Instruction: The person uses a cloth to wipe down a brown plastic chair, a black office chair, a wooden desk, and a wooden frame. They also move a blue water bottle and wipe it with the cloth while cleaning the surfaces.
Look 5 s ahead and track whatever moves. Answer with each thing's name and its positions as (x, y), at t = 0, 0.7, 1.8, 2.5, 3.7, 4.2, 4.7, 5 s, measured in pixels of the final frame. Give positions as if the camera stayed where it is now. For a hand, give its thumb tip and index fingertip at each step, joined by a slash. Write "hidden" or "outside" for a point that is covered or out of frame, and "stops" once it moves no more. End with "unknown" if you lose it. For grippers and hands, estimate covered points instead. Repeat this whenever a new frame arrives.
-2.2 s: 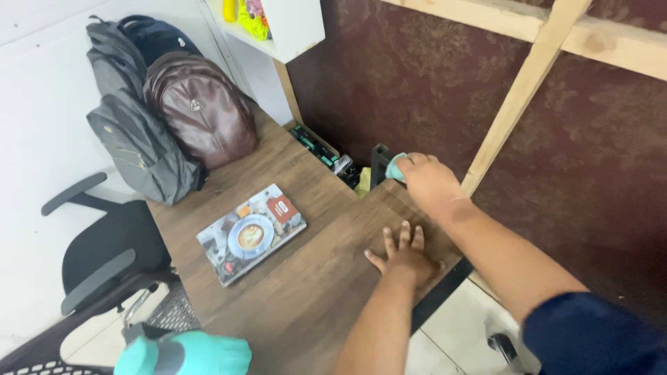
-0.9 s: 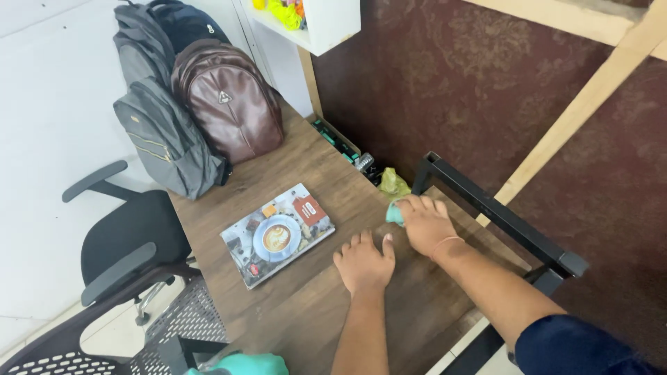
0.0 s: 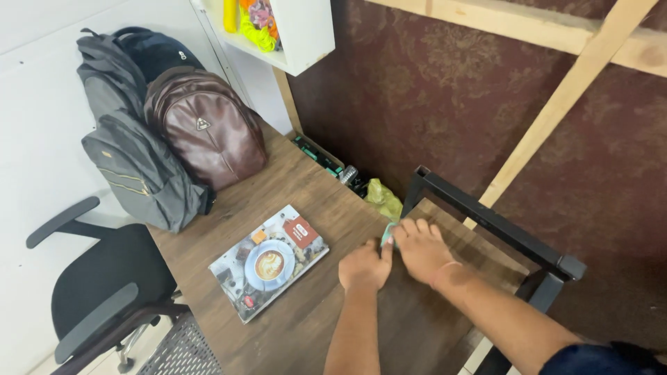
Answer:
teal cleaning cloth: (388, 233) (385, 214) (593, 156) outside outside outside (658, 32) outside
left hand: (390, 240)/(374, 248) (383, 215)/(364, 193) (519, 150)/(514, 136) (552, 125)/(547, 111) (610, 100)/(624, 53) (587, 95)/(599, 52) (594, 104)/(606, 51) (638, 90)/(644, 47)
right hand: (402, 244)/(396, 227) (382, 218)/(379, 198) (512, 176)/(511, 126) (610, 135)/(600, 87) (631, 67)/(625, 54) (627, 69)/(621, 51) (625, 95)/(627, 50) (653, 91)/outside

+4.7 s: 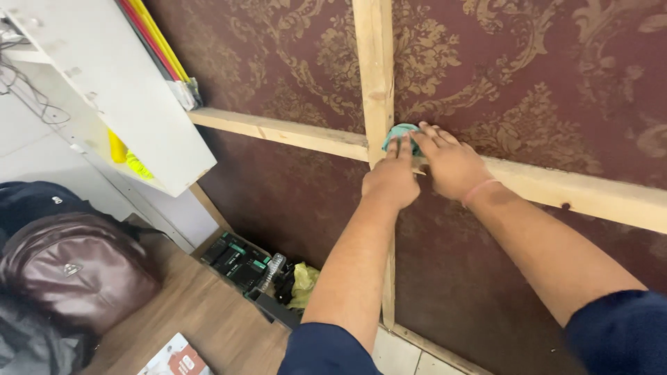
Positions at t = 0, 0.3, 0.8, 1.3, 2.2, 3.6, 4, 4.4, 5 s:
teal cleaning cloth: (401, 136) (403, 135) (417, 104) stops
left hand: (408, 181)/(402, 133) (417, 177)/(412, 138) (415, 230)/(408, 176) (275, 258)/(268, 227) outside unknown
right hand: (429, 168)/(413, 133) (432, 173)/(425, 131) (436, 243)/(434, 178) (332, 311)/(301, 224) outside unknown

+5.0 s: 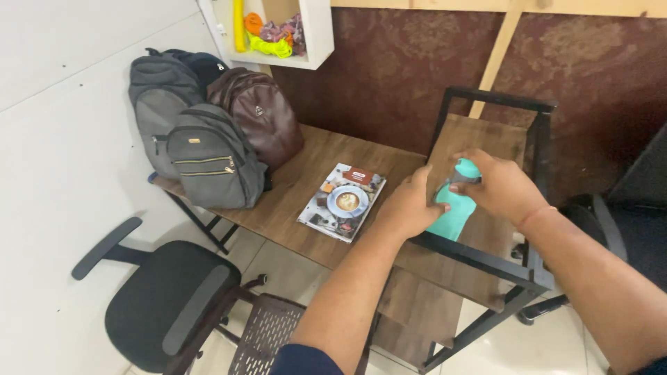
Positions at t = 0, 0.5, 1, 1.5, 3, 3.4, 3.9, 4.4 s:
turquoise water bottle: (454, 205) (453, 185) (444, 166) (412, 143) (379, 171) (376, 162) (373, 167) (373, 167)
left hand: (448, 208)/(429, 164) (460, 190)/(440, 167) (439, 190)/(423, 163) (413, 153)/(404, 142) (379, 163)/(376, 158) (373, 148)/(369, 140) (376, 135)/(364, 121) (365, 106)/(346, 78)
right hand: (452, 189)/(459, 158) (456, 163)/(457, 136) (448, 139)/(447, 116) (413, 123)/(415, 103) (381, 164)/(376, 146) (377, 152)/(379, 134) (390, 144)/(388, 116) (418, 119)/(417, 69)

